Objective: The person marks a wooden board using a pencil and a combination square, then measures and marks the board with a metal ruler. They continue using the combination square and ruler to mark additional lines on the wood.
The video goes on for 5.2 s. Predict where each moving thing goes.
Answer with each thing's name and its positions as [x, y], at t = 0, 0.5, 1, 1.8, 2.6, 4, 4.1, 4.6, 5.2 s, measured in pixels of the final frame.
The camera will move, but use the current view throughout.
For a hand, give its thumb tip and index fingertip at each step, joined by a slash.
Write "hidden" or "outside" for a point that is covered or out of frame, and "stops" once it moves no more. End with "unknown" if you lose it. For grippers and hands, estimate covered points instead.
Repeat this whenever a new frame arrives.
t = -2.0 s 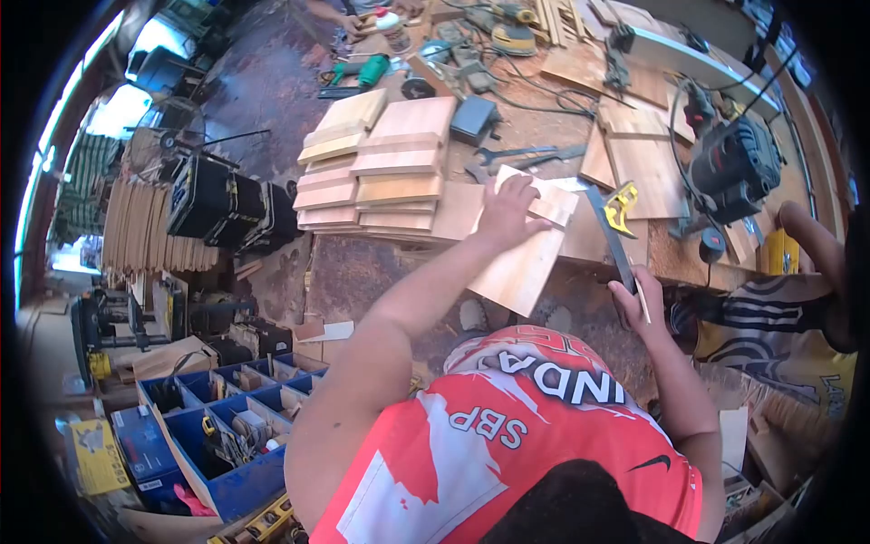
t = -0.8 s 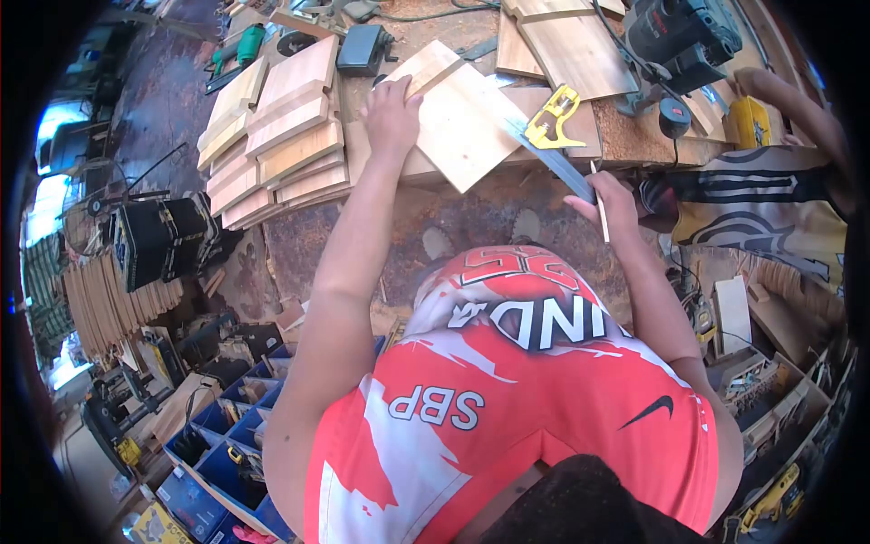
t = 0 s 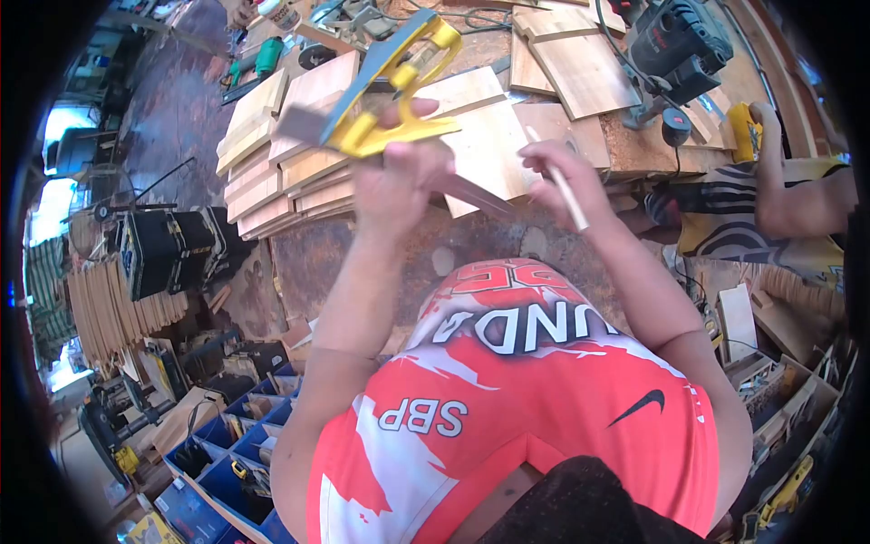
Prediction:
grooved wooden board: [477, 140] [477, 140] [481, 137] [481, 153] [505, 145] [528, 161] [527, 159] [537, 171] [539, 169]
yellow combination square: [374, 136] [554, 203] [565, 216] [421, 151] [414, 224] [443, 152] [443, 152] [461, 159] [462, 161]
wooden pencil: [560, 185] [622, 211] [624, 226] [524, 98] hidden [600, 217] [590, 201] [531, 119] [522, 122]
left hand: [401, 139]/[426, 99] [532, 200]/[565, 183] [489, 185]/[481, 150] [421, 165]/[435, 175] [397, 219]/[404, 230] [437, 138]/[445, 122] [438, 136]/[445, 120] [457, 144]/[462, 130] [455, 144]/[462, 132]
right hand: [521, 188]/[523, 153] [592, 191]/[572, 189] [597, 210]/[586, 202] [511, 114]/[519, 83] [558, 119]/[592, 110] [580, 197]/[576, 201] [591, 214]/[596, 226] [492, 112]/[486, 109] [491, 124]/[496, 122]

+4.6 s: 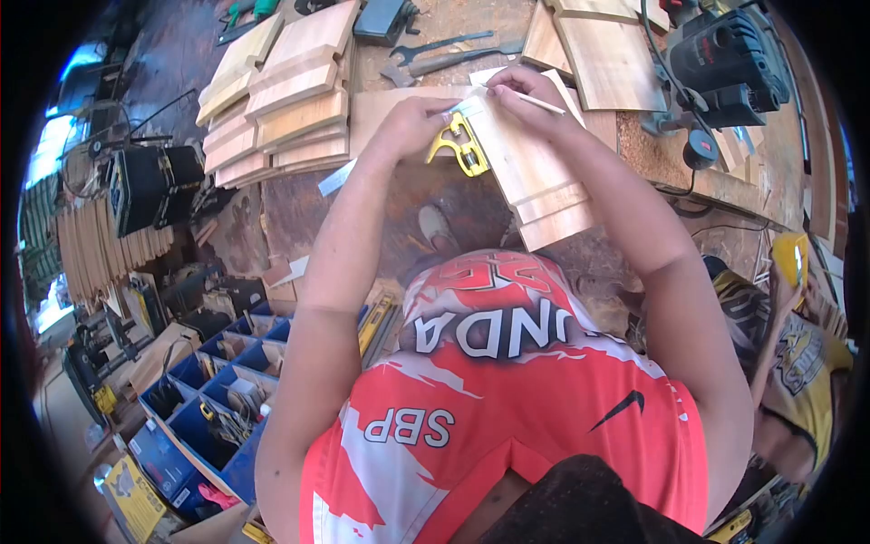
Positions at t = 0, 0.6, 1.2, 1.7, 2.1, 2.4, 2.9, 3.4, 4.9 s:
grooved wooden board: [533, 159] [536, 157] [536, 159] [535, 160] [534, 160] [516, 155] [506, 143] [484, 130] [482, 120]
yellow combination square: [451, 132] [453, 134] [453, 133] [453, 134] [454, 133] [441, 140] [418, 170] [427, 175] [431, 178]
wooden pencil: [537, 102] [526, 103] [526, 105] [526, 108] [520, 106] [508, 81] [537, 117] [484, 101] [503, 136]
left hand: [448, 115]/[458, 100] [447, 115]/[458, 102] [449, 114]/[458, 100] [448, 114]/[457, 99] [449, 115]/[460, 102] [441, 121]/[451, 94] [418, 151]/[425, 137] [425, 158]/[432, 145] [430, 161]/[432, 150]
right hand: [494, 86]/[488, 81] [490, 100]/[497, 98] [490, 101]/[496, 98] [489, 104]/[496, 102] [486, 100]/[492, 98] [474, 70]/[479, 68] [510, 92]/[509, 81] [461, 99]/[455, 74] [466, 142]/[471, 140]

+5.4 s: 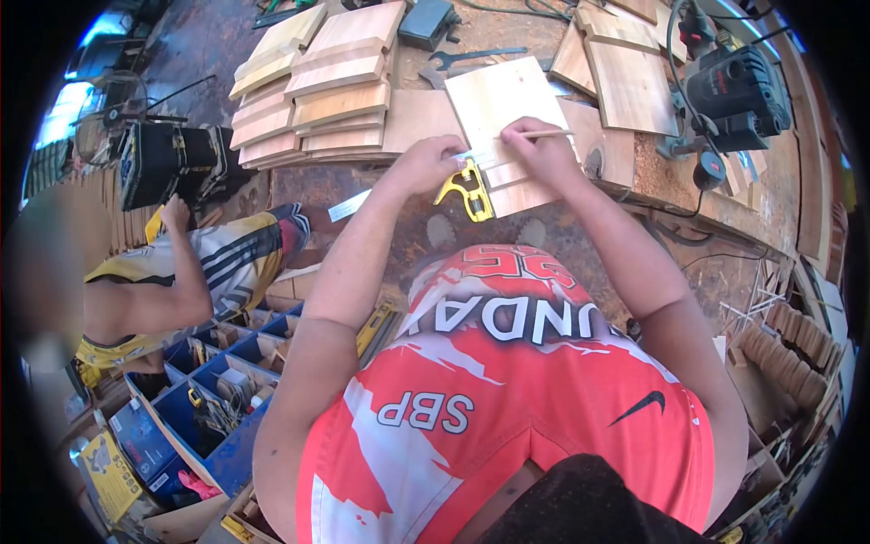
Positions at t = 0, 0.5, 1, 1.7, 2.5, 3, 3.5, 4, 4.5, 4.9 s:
grooved wooden board: [513, 129] [508, 127] [493, 87] stops
yellow combination square: [461, 177] [440, 203] [459, 182] stops
wooden pencil: [542, 133] [550, 180] [534, 132] stops
left hand: [460, 160]/[463, 153] [440, 187]/[444, 177] [461, 161]/[458, 149] stops
right hand: [505, 132]/[506, 133] [525, 175]/[527, 145] [508, 131]/[509, 104] stops

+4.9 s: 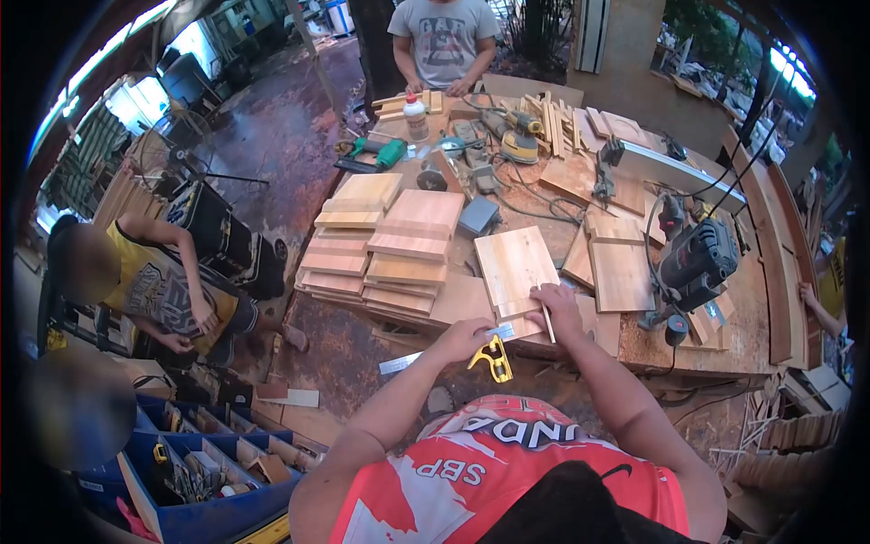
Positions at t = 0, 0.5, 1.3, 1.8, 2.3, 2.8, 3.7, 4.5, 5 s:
yellow combination square: [487, 351] [487, 350] [486, 340] [495, 341] stops
wooden pencil: [548, 321] [547, 321] [549, 304] [548, 302] [547, 305] [545, 311] stops
left hand: [490, 334]/[493, 327] [489, 335]/[493, 326] [492, 323]/[496, 310] [501, 323]/[501, 300] [501, 322]/[501, 300] [501, 321]/[503, 298] [506, 321]/[506, 295] stops
right hand: [529, 314]/[534, 291] [529, 314]/[535, 292] [529, 315]/[547, 271] [528, 316]/[550, 268] [528, 317]/[548, 270] [529, 316]/[542, 277] stops

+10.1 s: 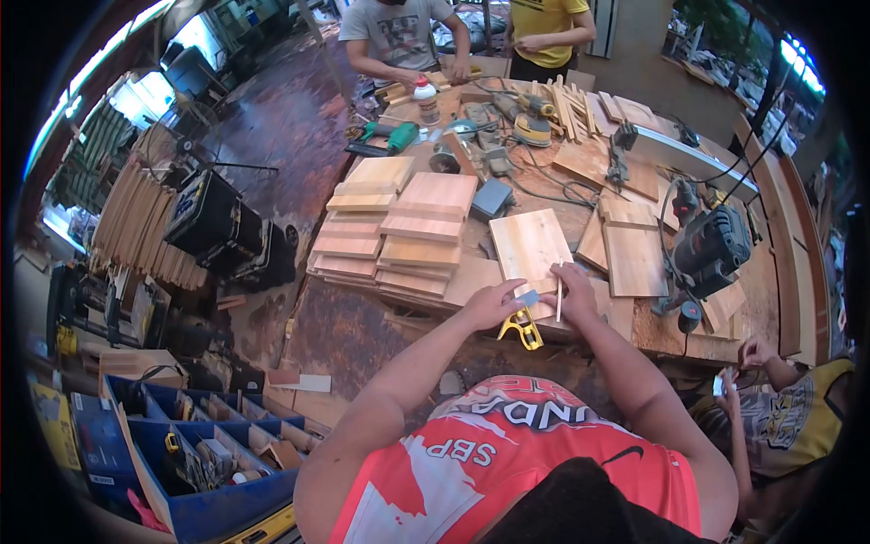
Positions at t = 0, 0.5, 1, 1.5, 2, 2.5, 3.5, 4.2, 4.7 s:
yellow combination square: [517, 321] [516, 321] [516, 321] [517, 321] [516, 321] [517, 321] [517, 321] [497, 327] [500, 330]
left hand: [520, 302]/[522, 277] [519, 302]/[521, 277] [519, 302]/[521, 277] [520, 302]/[522, 277] [520, 302]/[522, 277] [521, 302]/[521, 277] [520, 302]/[522, 277] [495, 310]/[495, 299] [508, 311]/[504, 305]

